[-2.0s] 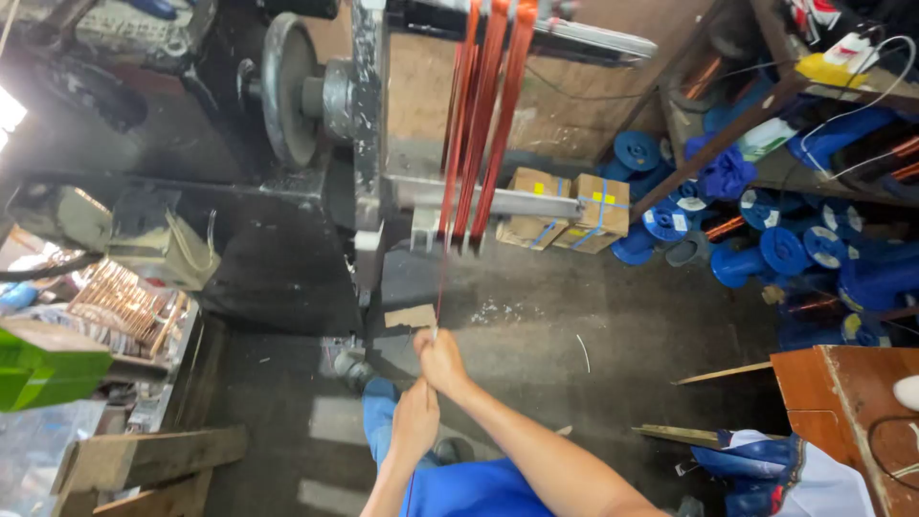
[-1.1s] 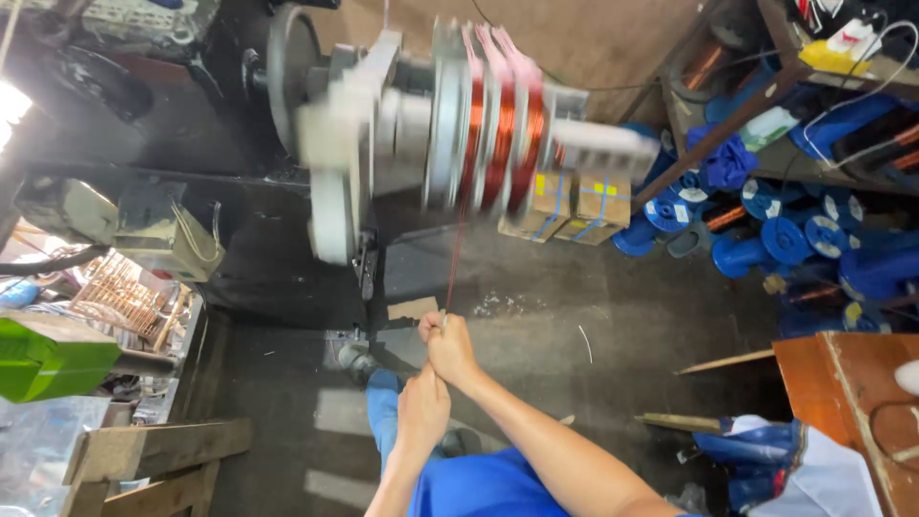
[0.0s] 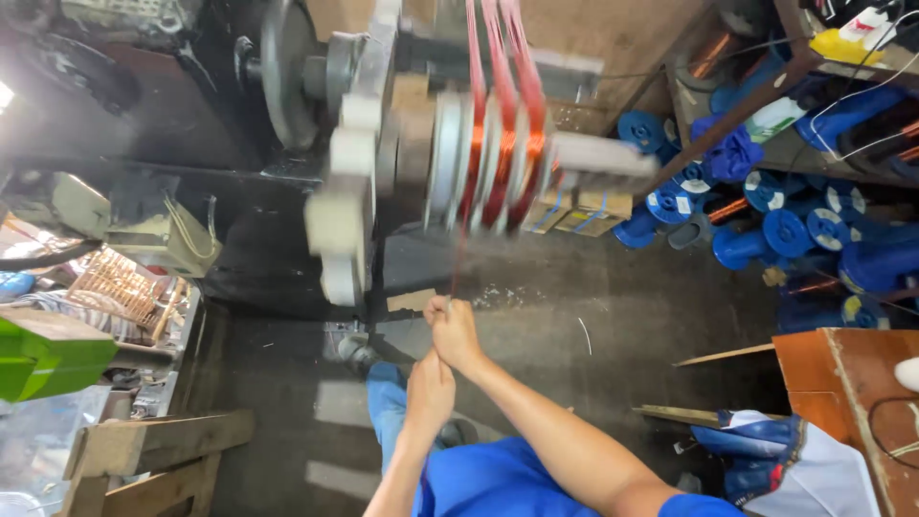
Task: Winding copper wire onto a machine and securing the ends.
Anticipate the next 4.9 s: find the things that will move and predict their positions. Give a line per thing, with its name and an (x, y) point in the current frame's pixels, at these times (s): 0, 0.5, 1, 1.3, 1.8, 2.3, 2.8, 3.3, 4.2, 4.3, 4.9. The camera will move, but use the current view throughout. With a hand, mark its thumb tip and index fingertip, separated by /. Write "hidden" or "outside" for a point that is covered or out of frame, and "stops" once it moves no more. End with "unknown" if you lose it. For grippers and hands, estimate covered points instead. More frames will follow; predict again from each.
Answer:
copper wire strand: (455, 273) (452, 273) (461, 247) (456, 253) (456, 269) (459, 272) (457, 264) (455, 257) (456, 259) (459, 239) (453, 265)
small white wire guide tube: (448, 304) (444, 310) (453, 280) (456, 270) (453, 293) (453, 302) (449, 298) (446, 302) (451, 300) (453, 285) (447, 305)
left hand: (437, 361)/(448, 349) (435, 366)/(444, 367) (439, 338)/(455, 330) (441, 325)/(462, 326) (444, 346)/(457, 362) (448, 350)/(450, 374) (441, 347)/(448, 375) (444, 354)/(443, 371) (450, 352)/(446, 370) (450, 342)/(442, 366) (452, 353)/(441, 369)
right hand: (438, 312)/(429, 325) (437, 330)/(434, 333) (440, 297)/(430, 307) (439, 290)/(430, 301) (442, 315)/(432, 325) (442, 316)/(433, 329) (438, 314)/(431, 328) (436, 321)/(437, 326) (442, 325)/(440, 329) (441, 315)/(439, 318) (440, 326)/(439, 327)

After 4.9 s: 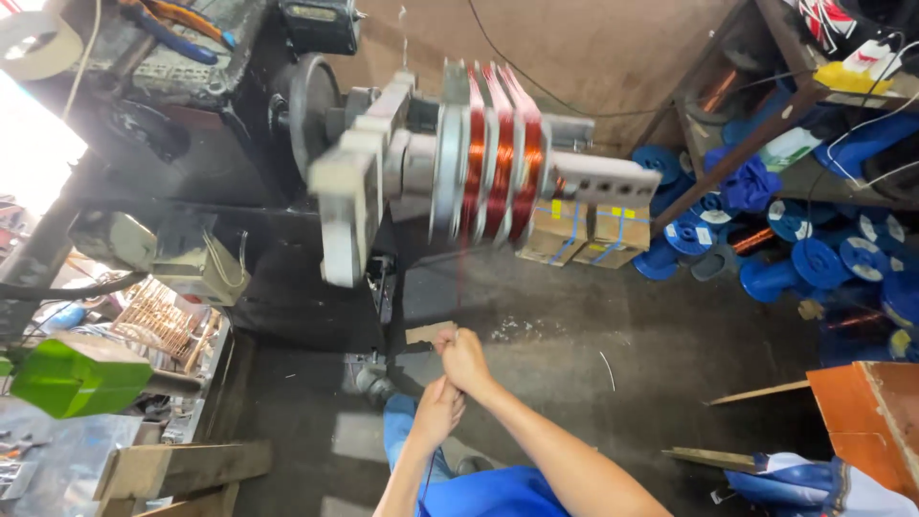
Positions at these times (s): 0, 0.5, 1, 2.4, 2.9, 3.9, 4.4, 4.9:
copper wire strand: (461, 294) (463, 314) (465, 260) (462, 296) (471, 259) (471, 275) (462, 298) (466, 272)
small white wire guide tube: (455, 333) (459, 348) (457, 305) (458, 322) (466, 293) (461, 306) (459, 320) (460, 308)
left hand: (460, 382)/(449, 397) (456, 394)/(462, 407) (452, 373)/(461, 395) (454, 375)/(460, 392) (456, 352)/(461, 370) (449, 364)/(462, 370) (448, 377)/(461, 381) (445, 366)/(463, 376)
right hand: (448, 354)/(448, 356) (453, 369)/(448, 373) (438, 344)/(445, 341) (450, 344)/(446, 350) (453, 315)/(449, 321) (447, 318)/(438, 332) (447, 337)/(438, 349) (446, 323)/(434, 339)

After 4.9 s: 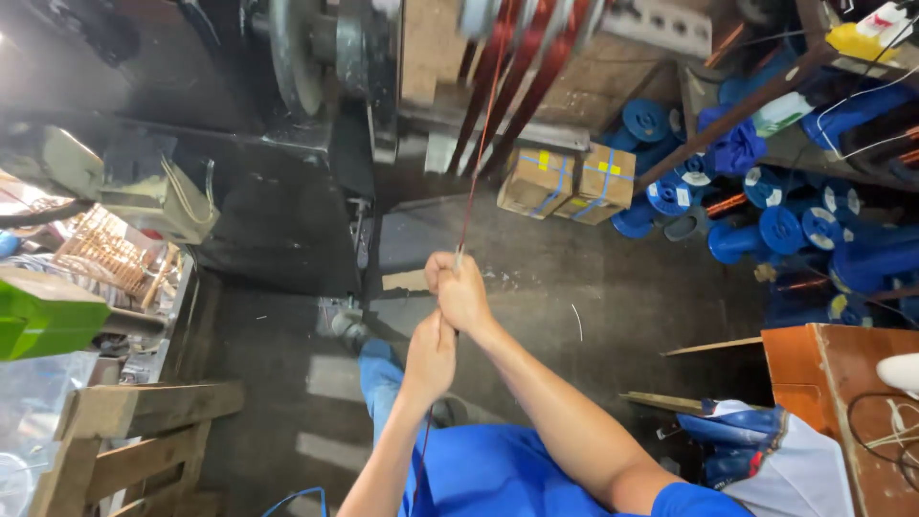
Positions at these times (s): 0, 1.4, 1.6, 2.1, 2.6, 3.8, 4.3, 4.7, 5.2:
copper wire strand: (465, 223) (456, 263) (457, 249) (456, 252) (443, 273) (465, 214) (474, 182) (483, 137) (463, 241)
small white wire guide tube: (458, 260) (443, 313) (442, 298) (446, 293) (434, 321) (458, 246) (466, 226) (476, 174) (460, 269)
left hand: (439, 319)/(456, 330) (436, 354)/(438, 373) (434, 345)/(434, 366) (438, 342)/(438, 359) (427, 372)/(432, 390) (446, 313)/(450, 335) (447, 294)/(461, 316) (464, 249)/(472, 281) (453, 328)/(453, 359)
right hand: (442, 276)/(430, 292) (437, 334)/(431, 335) (435, 323)/(432, 324) (439, 317)/(437, 319) (430, 343)/(426, 344) (437, 267)/(433, 282) (445, 250)/(438, 267) (443, 207)/(442, 212) (445, 304)/(442, 304)

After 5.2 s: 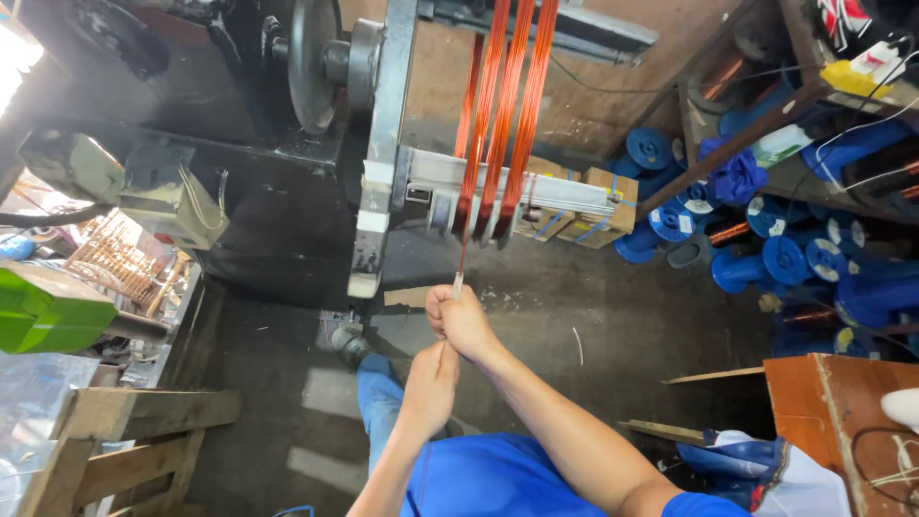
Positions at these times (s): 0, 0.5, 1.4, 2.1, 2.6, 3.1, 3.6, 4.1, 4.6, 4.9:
copper wire strand: (462, 258) (475, 222) (469, 232) (469, 232) (456, 261) (456, 264) (467, 237) (478, 220) (464, 258) (455, 272)
small white wire guide tube: (458, 286) (467, 260) (461, 261) (460, 265) (448, 288) (449, 291) (462, 265) (470, 255) (450, 301) (448, 305)
left hand: (450, 343)/(448, 374) (455, 323)/(453, 353) (444, 320)/(455, 341) (443, 322)/(453, 348) (432, 339)/(441, 360) (435, 345)/(445, 367) (445, 329)/(453, 355) (446, 318)/(461, 343) (444, 353)/(440, 381) (448, 353)/(436, 385)
right hand: (442, 319)/(440, 319) (448, 292)/(446, 294) (444, 280)/(436, 293) (444, 282)/(433, 297) (436, 296)/(424, 311) (436, 308)/(427, 320) (439, 290)/(434, 300) (446, 280)/(441, 289) (439, 323)/(434, 329) (436, 323)/(427, 336)

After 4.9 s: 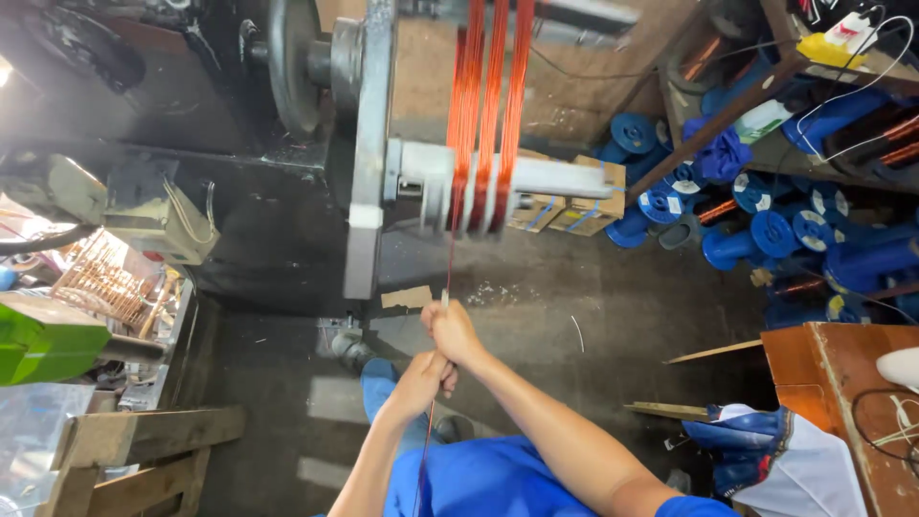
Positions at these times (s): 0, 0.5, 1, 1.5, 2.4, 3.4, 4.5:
copper wire strand: (449, 266) (454, 265) (452, 268) (444, 270) (457, 241) (460, 228) (463, 186)
small white wire guide tube: (445, 299) (450, 298) (448, 301) (438, 309) (447, 278) (457, 258) (458, 213)
left hand: (449, 347)/(439, 379) (451, 344)/(442, 380) (450, 342)/(442, 379) (445, 359)/(433, 384) (439, 332)/(439, 362) (450, 321)/(458, 356) (445, 277)/(460, 304)
right hand: (435, 318)/(427, 332) (439, 320)/(430, 329) (439, 318)/(430, 327) (431, 334)/(429, 335) (436, 297)/(430, 310) (441, 280)/(433, 294) (440, 239)/(436, 247)

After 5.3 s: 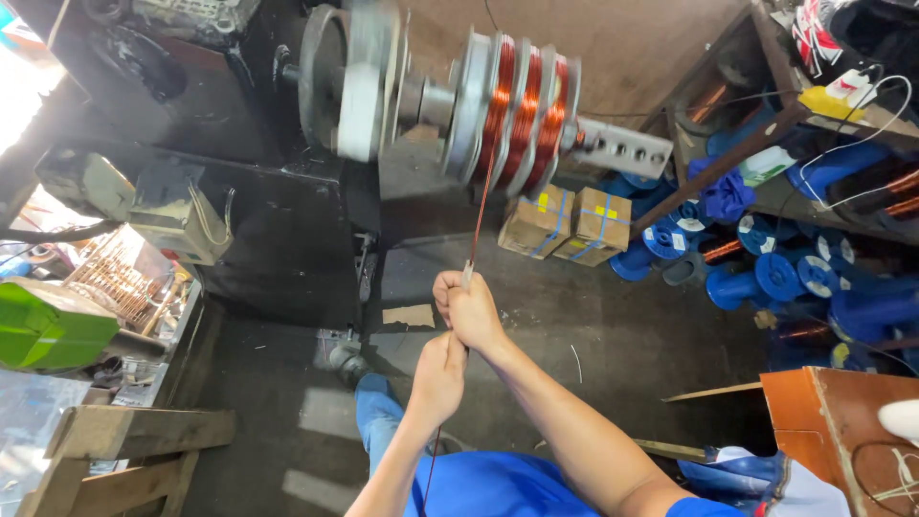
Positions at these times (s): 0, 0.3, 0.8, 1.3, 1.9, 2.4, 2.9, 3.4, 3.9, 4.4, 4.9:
copper wire strand: (477, 237) (471, 245) (458, 257) (449, 279) (443, 295) (459, 278) (453, 252) (458, 250) (441, 269) (426, 274) (385, 135)
small white wire guide tube: (467, 277) (464, 284) (459, 275) (456, 306) (436, 376) (437, 370) (437, 370) (437, 370) (437, 370) (437, 370) hidden
metal winding frame with copper coils: (510, 115) (510, 115) (510, 115) (510, 115) (510, 115) (510, 115) (504, 66) (518, 96) (497, 81) (496, 74) (496, 74)
left hand: (458, 335)/(454, 366) (454, 342)/(450, 369) (445, 340)/(449, 356) (433, 371)/(433, 391) (428, 397)/(428, 423) (376, 296)/(352, 290) (382, 244)/(346, 254) (379, 239)/(346, 247) (392, 219)/(364, 224) (416, 181)/(421, 203) outside
right hand: (452, 304)/(449, 307) (451, 313)/(447, 316) (443, 298)/(430, 309) (441, 336)/(433, 343) (431, 334)/(431, 305) (465, 246)/(448, 250) (450, 261)/(435, 264) (457, 260)/(440, 260) (435, 301)/(420, 307) (419, 332)/(412, 345) (402, 340)/(395, 323)

